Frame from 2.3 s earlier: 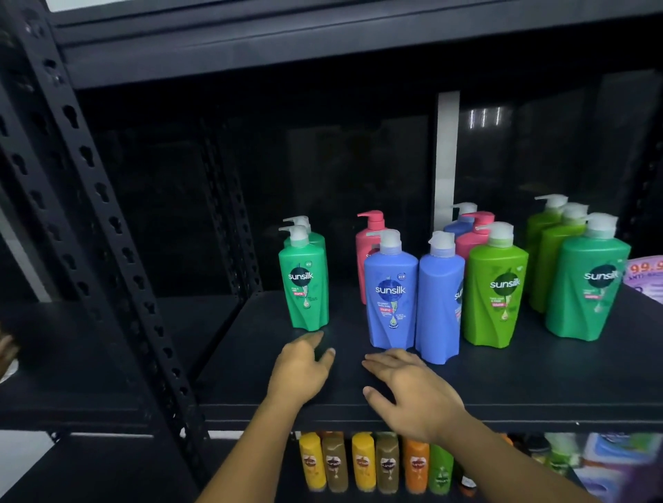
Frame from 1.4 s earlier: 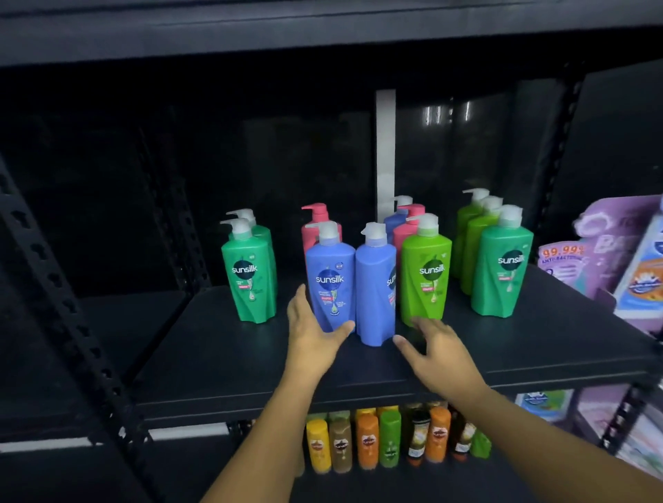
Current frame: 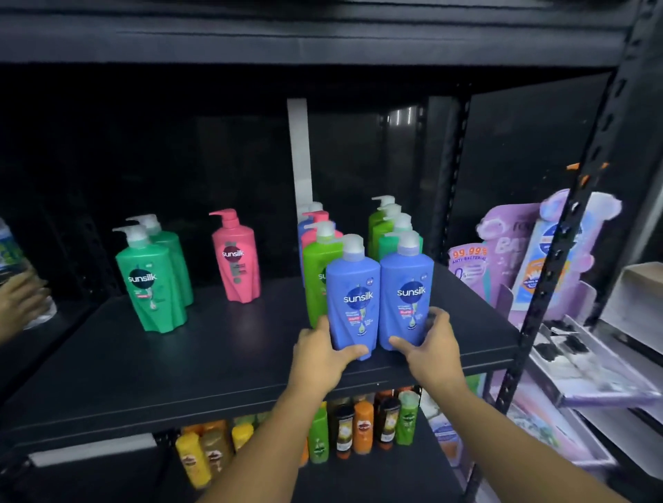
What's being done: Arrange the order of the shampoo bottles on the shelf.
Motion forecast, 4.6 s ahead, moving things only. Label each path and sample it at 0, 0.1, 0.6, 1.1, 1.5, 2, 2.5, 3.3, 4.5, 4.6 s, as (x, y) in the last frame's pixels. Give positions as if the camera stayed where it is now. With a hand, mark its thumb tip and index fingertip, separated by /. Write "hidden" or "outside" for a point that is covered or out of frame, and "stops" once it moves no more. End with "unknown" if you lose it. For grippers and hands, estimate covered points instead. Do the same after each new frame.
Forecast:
blue Sunsilk pump bottle: (353, 303) (364, 298) (374, 297) (382, 291) stops
blue Sunsilk pump bottle: (405, 297) (415, 293) (432, 291) stops
pink Sunsilk pump bottle: (309, 241) (309, 241) (309, 241) (309, 241) (309, 241) (309, 241) (308, 249) (272, 273) (221, 283) (219, 281)
left hand: (366, 349)/(337, 324) (377, 341)/(347, 321) (366, 338)/(355, 315) (369, 333)/(354, 313) (315, 355)/(309, 335) (285, 289)/(287, 285) (312, 291)/(313, 271) (268, 298)/(266, 280) (206, 358)/(200, 337) (205, 358)/(200, 336)
right hand: (390, 339)/(421, 313) (405, 335)/(432, 312) (432, 334)/(453, 323) (404, 346)/(403, 334) (327, 364)/(325, 339) (296, 356)/(298, 330) (296, 359)/(298, 330) (296, 359)/(298, 333) (243, 316)/(257, 298) (241, 312)/(255, 295)

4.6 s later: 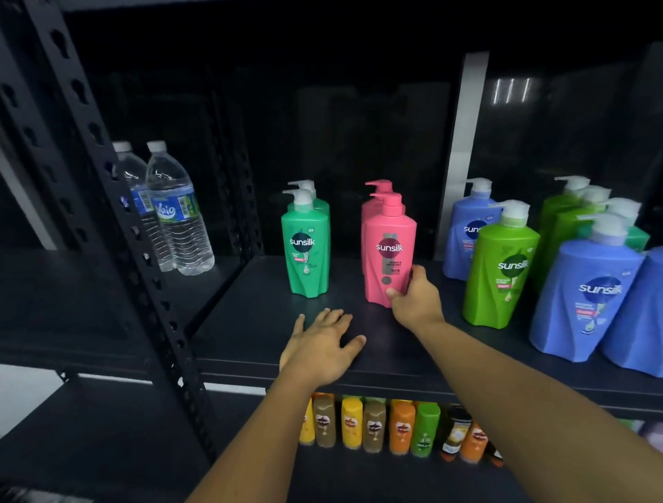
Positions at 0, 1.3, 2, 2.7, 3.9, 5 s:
blue Sunsilk pump bottle: (583, 296) (583, 296) (583, 296) (583, 296) (557, 286) (492, 247)
pink Sunsilk pump bottle: (390, 256) (389, 231) stops
lime green Sunsilk pump bottle: (499, 271) (499, 271) (499, 272) (406, 282) (400, 281) (400, 281)
left hand: (361, 334)/(349, 310) (367, 346)/(358, 325) (494, 313)/(479, 284) (384, 321)/(389, 301) (498, 351)/(471, 316) (495, 349)/(468, 315)
right hand: (391, 292)/(404, 277) (470, 365)/(475, 333) (470, 363)/(473, 329) (471, 363)/(473, 332) (536, 329)/(566, 310) (472, 291)/(499, 285)

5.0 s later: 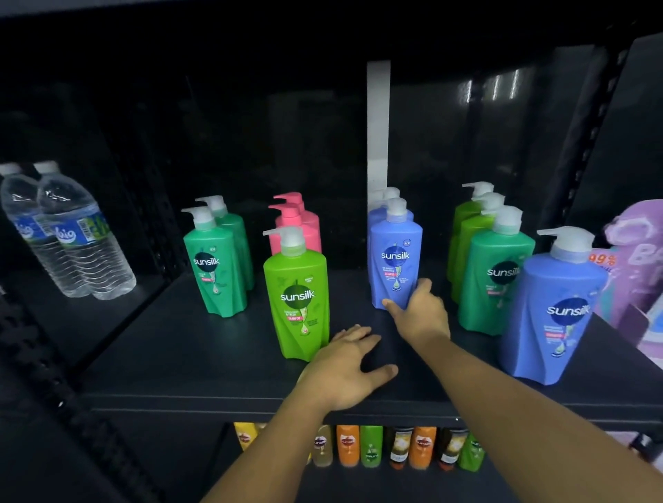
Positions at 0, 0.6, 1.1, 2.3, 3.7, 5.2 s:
blue Sunsilk pump bottle: (395, 259) (382, 251) stops
blue Sunsilk pump bottle: (551, 313) (551, 313) (552, 314) (404, 282) stops
teal green Sunsilk pump bottle: (493, 277) (493, 277) (493, 277) (493, 277) (513, 295) (184, 322)
left hand: (394, 366)/(378, 329) (394, 365)/(376, 330) (395, 366)/(379, 332) (395, 364)/(377, 323) (394, 363)/(379, 329) (199, 339)/(190, 324)
right hand: (385, 303)/(413, 296) (420, 387)/(417, 354) (529, 356)/(596, 327) (389, 323)/(422, 284) (483, 327)/(509, 303) (240, 404)/(253, 361)

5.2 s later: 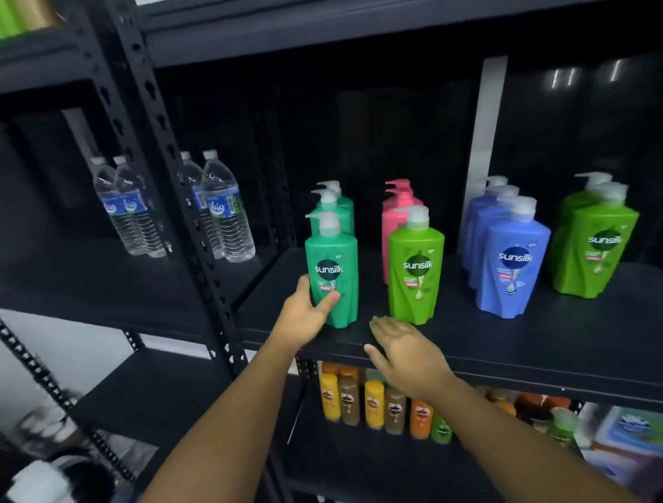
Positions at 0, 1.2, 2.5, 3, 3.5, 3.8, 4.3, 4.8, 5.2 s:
lime green Sunsilk pump bottle: (414, 272) (414, 272) (538, 293) (628, 298) (632, 279) (633, 276) (633, 272) (632, 265) (622, 265)
teal green Sunsilk pump bottle: (333, 275) (325, 257) stops
left hand: (335, 292)/(325, 281) (319, 289)/(314, 288) (505, 326)/(511, 309) (582, 327)/(574, 331) (576, 331)/(565, 303) (588, 272)/(569, 262) (579, 259)/(573, 253) (602, 273)/(590, 273) (591, 298)/(581, 280)
right hand: (367, 345)/(371, 316) (383, 335)/(379, 332) (530, 323)/(560, 301) (607, 338)/(641, 307) (617, 321)/(648, 294) (621, 318)/(655, 287) (624, 315)/(655, 286) (626, 300)/outside (625, 301)/outside

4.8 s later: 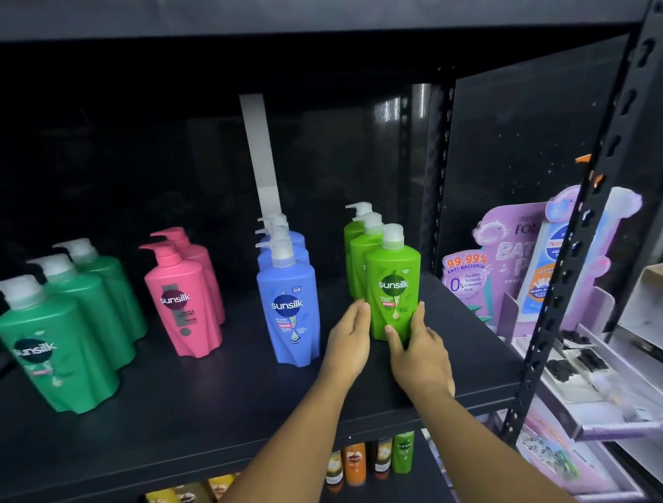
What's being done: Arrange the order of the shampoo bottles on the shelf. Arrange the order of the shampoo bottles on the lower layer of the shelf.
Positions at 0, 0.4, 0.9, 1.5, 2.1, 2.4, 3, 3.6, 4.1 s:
left hand: (369, 302)/(369, 299) (367, 328)/(361, 309) (294, 343)/(267, 332) (306, 342)/(271, 318) (301, 353)/(268, 320) (278, 372)/(264, 346) (252, 423)/(251, 389) outside outside
right hand: (392, 324)/(427, 300) (391, 325)/(422, 301) (380, 337)/(413, 314) (384, 331)/(410, 317) (383, 327)/(409, 314) (384, 330)/(410, 331) (334, 400)/(344, 378) outside outside

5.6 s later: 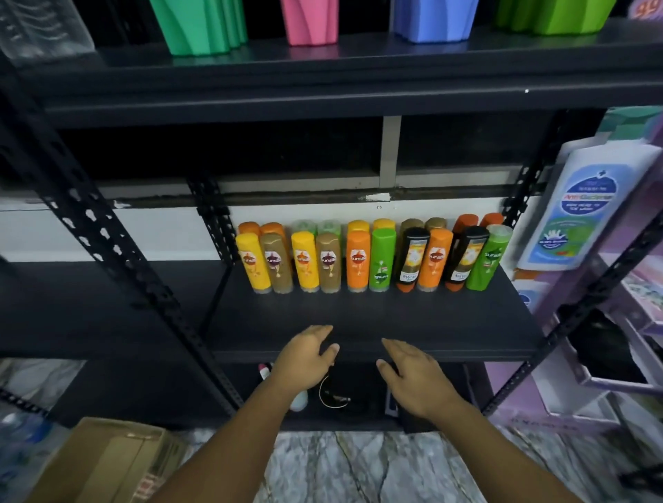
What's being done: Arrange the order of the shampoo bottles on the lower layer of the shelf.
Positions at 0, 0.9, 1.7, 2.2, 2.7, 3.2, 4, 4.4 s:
yellow Sunsilk conditioner bottle: (254, 262) (254, 262) (254, 262) (254, 262) (255, 263) (261, 275) (310, 275) (309, 276)
gold Sunsilk conditioner bottle: (278, 262) (278, 262) (278, 262) (278, 262) (276, 260) (284, 278) (333, 277) (332, 284)
left hand: (335, 342)/(327, 321) (311, 322)/(305, 306) (309, 326)/(307, 321) (286, 313)/(285, 311) (265, 284)/(252, 269) (270, 295)/(261, 282) (317, 299)/(307, 284) (318, 312)/(310, 306)
right hand: (380, 360)/(384, 335) (318, 326)/(321, 308) (318, 333)/(322, 317) (302, 318)/(299, 299) (272, 283)/(283, 268) (279, 301)/(290, 279) (327, 302)/(339, 282) (347, 281)/(351, 270)

